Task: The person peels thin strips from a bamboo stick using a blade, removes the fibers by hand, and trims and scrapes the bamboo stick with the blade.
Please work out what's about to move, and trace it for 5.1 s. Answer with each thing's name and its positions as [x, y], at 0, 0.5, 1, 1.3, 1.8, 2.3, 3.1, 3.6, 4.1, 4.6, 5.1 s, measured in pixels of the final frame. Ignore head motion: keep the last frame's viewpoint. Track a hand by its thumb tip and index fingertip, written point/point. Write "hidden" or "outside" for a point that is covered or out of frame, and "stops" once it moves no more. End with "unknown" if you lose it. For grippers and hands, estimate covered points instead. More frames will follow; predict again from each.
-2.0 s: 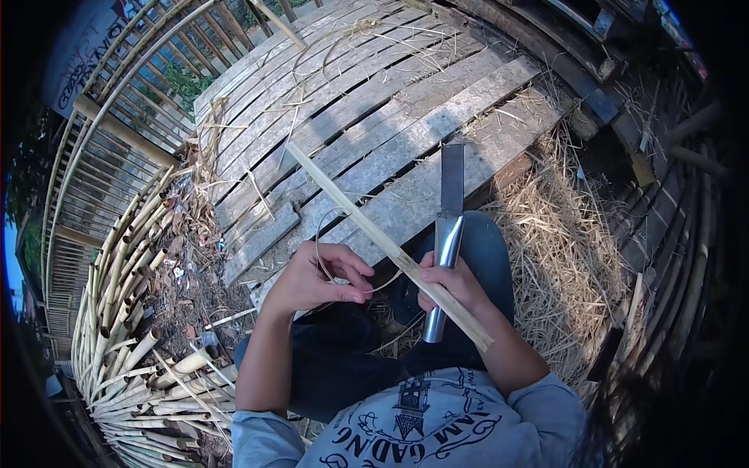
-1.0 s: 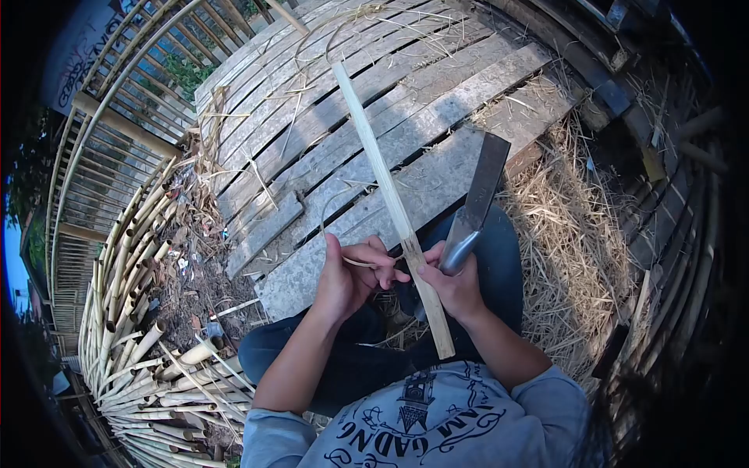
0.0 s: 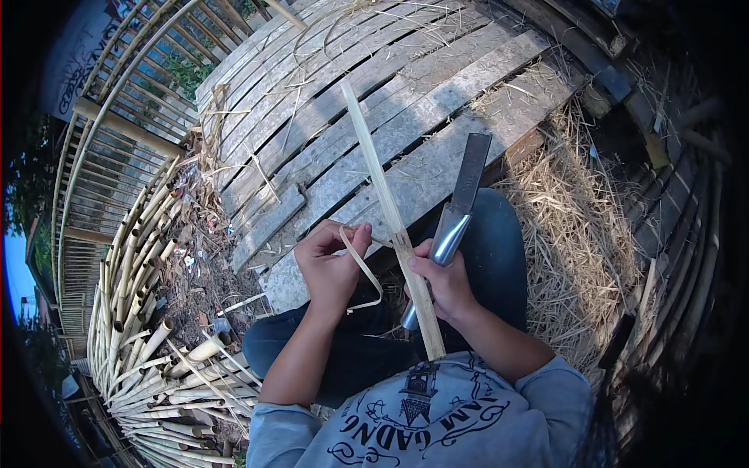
flat bamboo stick: [391, 213] [393, 221] [392, 227] [392, 228] [390, 218] [403, 179] [518, 206] [522, 225] [505, 227] [501, 193] [500, 197]
steel knife with metal handle: [454, 220] [452, 223] [448, 227] [446, 226] [455, 220] [473, 197] [500, 224] [502, 225] [489, 223] [494, 230] [530, 193]
thin curled bamboo shaving: [357, 257] [373, 273] [401, 319] [439, 312] [217, 212] hidden hidden hidden hidden hidden hidden
left hand: [364, 227]/[361, 239] [371, 261]/[374, 256] [381, 286]/[398, 272] [393, 280]/[400, 272] [238, 198]/[244, 210] [393, 268]/[396, 289] [448, 296]/[439, 313] [424, 303]/[413, 304] [455, 306]/[431, 313] [456, 294]/[433, 306] [459, 299]/[428, 306]
right hand: [408, 262]/[410, 259] [418, 259]/[420, 256] [419, 259]/[419, 257] [420, 255]/[417, 255] [413, 267]/[418, 264] [418, 232]/[419, 227] [502, 254]/[518, 249] [491, 253]/[503, 249] [488, 253]/[505, 250] [520, 241]/[529, 240] [543, 214]/[548, 215]

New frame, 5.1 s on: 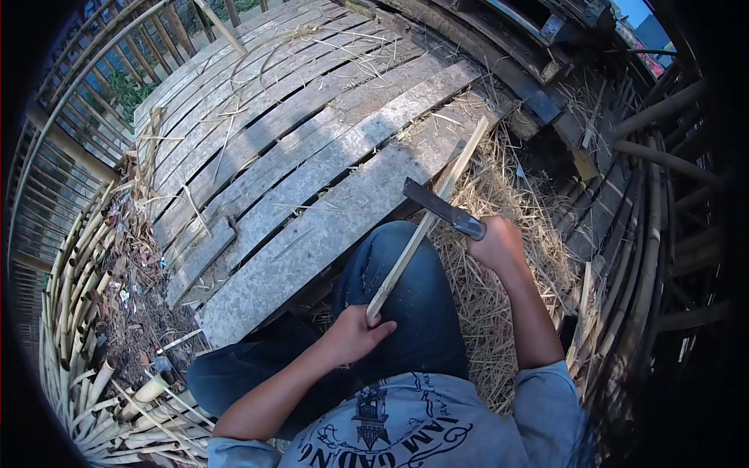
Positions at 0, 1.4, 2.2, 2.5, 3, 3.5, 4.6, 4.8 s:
flat bamboo stick: [426, 225] [440, 266] [426, 255] [427, 257] [423, 253] [441, 226] [445, 204] [445, 200]
steel knife with metal handle: [455, 218] [531, 187] [460, 246] [535, 201] [549, 198] [435, 267] [461, 257] [439, 261]
left hand: [393, 323]/[364, 333] [390, 369]/[371, 372] [386, 360]/[373, 361] [380, 365]/[365, 367] [382, 358]/[363, 365] [412, 324]/[391, 327] [425, 335]/[398, 340] [425, 327]/[399, 338]
right hand: [469, 236]/[475, 237] [533, 207]/[537, 210] [481, 245]/[489, 244] [534, 225]/[538, 227] [539, 212]/[544, 220] [468, 269]/[473, 266] [477, 274]/[490, 255] [464, 276]/[476, 256]

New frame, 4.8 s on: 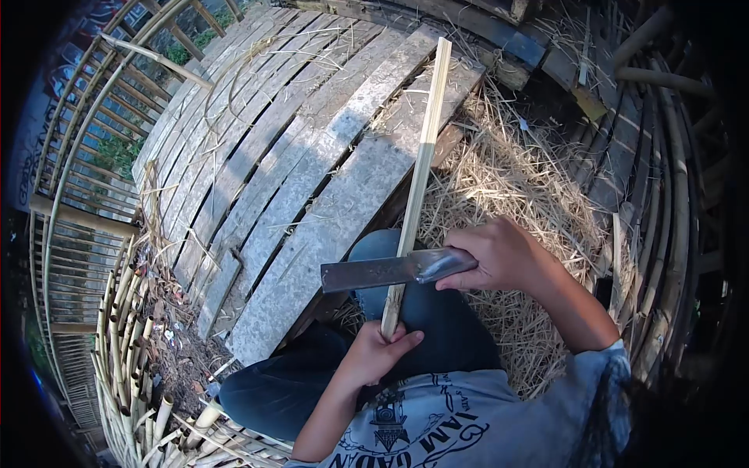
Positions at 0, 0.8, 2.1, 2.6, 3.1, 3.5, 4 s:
flat bamboo stick: [418, 191] [419, 201] [410, 201] [425, 202] [422, 212] [417, 215] [416, 221]
steel knife with metal handle: [412, 267] [467, 201] [446, 209] [431, 261] [446, 159] [443, 232] [400, 279]
left hand: [420, 333]/[391, 349] [408, 311]/[399, 341] [394, 309]/[396, 336] [396, 317]/[395, 342] [388, 321]/[388, 351] [386, 333]/[385, 359] [378, 329]/[372, 335]
right hand: [442, 281]/[458, 252] [465, 218]/[500, 200] [448, 232]/[481, 211] [440, 269]/[468, 234] [445, 199]/[481, 187] [458, 233]/[481, 231] [416, 302]/[442, 279]

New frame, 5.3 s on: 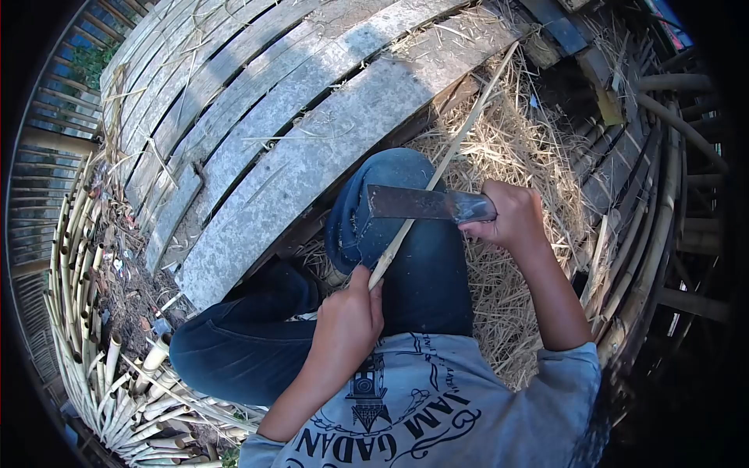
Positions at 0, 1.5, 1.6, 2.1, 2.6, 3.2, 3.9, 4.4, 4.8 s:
flat bamboo stick: [442, 167] [445, 181] [446, 180] [437, 181] [436, 165] [429, 182] [448, 159] [436, 173] [441, 157]
steel knife with metal handle: [449, 206] [447, 211] [447, 212] [630, 150] [461, 188] [430, 209] [428, 225] [601, 134] [432, 207]
left hand: [377, 284]/[367, 289] [370, 297]/[359, 300] [369, 297]/[358, 299] [356, 306]/[347, 305] [367, 297]/[357, 298] [351, 309]/[341, 308] [378, 265]/[369, 271] [363, 292]/[353, 293] [384, 267]/[374, 276]
right hand: [455, 227]/[491, 203] [457, 225]/[495, 191] [456, 227]/[497, 191] [620, 154]/[619, 167] [468, 204]/[505, 180] [438, 234]/[477, 201] [435, 251]/[475, 227] [600, 131]/[605, 162] [438, 239]/[467, 228]

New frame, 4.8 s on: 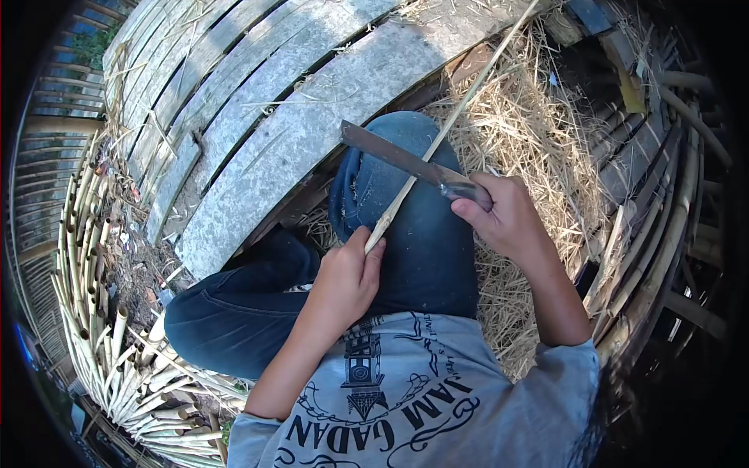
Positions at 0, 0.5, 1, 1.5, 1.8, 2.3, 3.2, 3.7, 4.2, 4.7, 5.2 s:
flat bamboo stick: [449, 123] [436, 120] [451, 132] [453, 128] [448, 138] [443, 144] [431, 151] [441, 141] [441, 112] stops
steel knife with metal handle: [438, 178] [408, 200] [567, 113] [487, 150] [513, 120] [437, 193] [469, 138] [608, 156] [438, 186] [463, 165] [434, 180]
left hand: [382, 241]/[371, 250] [390, 242]/[381, 271] [395, 261]/[385, 288] [390, 255]/[389, 263] [384, 273]/[378, 280] [378, 276]/[377, 285] [367, 293]/[365, 301] [379, 274]/[376, 296] [400, 239]/[397, 267] [391, 249]/[389, 272] [390, 244]/[387, 270]
right hand: [442, 213]/[476, 203] [421, 232]/[473, 210] [564, 127]/[570, 158] [481, 178]/[518, 148] [524, 128]/[558, 133] [445, 216]/[493, 193] [468, 168]/[506, 155] [605, 164]/[588, 189] [448, 214]/[488, 180] [469, 192]/[504, 139] [441, 207]/[490, 166]

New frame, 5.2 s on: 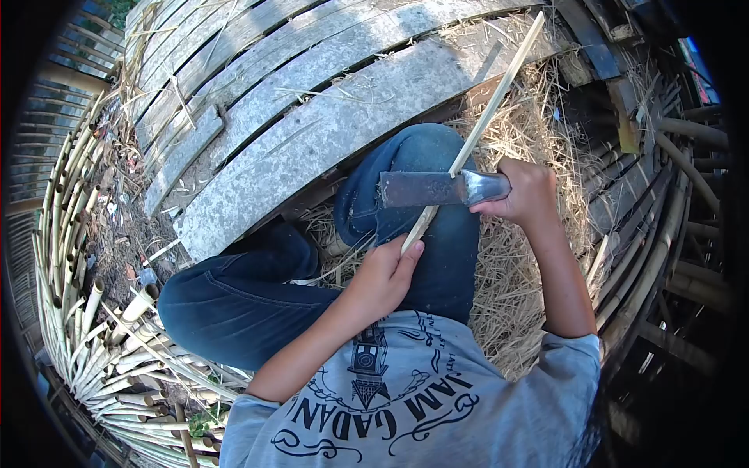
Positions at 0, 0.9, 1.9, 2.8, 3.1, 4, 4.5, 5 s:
flat bamboo stick: [476, 133] [463, 143] [468, 153] [441, 199] [444, 180] [441, 182] [444, 181] [441, 187]
steel knife with metal handle: [460, 188] [471, 175] [541, 96] [591, 121] [521, 175] [536, 151] [532, 167] [559, 151]
left hand: [421, 239]/[410, 264] [409, 253]/[400, 276] [403, 273]/[396, 283] [358, 318]/[354, 325] [363, 302]/[353, 321] [338, 279]/[328, 283] [336, 275]/[328, 275] [336, 276]/[329, 277]
right hand: [465, 212]/[508, 183] [474, 200]/[507, 172] [537, 107]/[556, 125] [589, 123]/[593, 149] [525, 190]/[513, 213] [538, 176]/[524, 188] [535, 191]/[514, 213] [559, 174]/[534, 196]

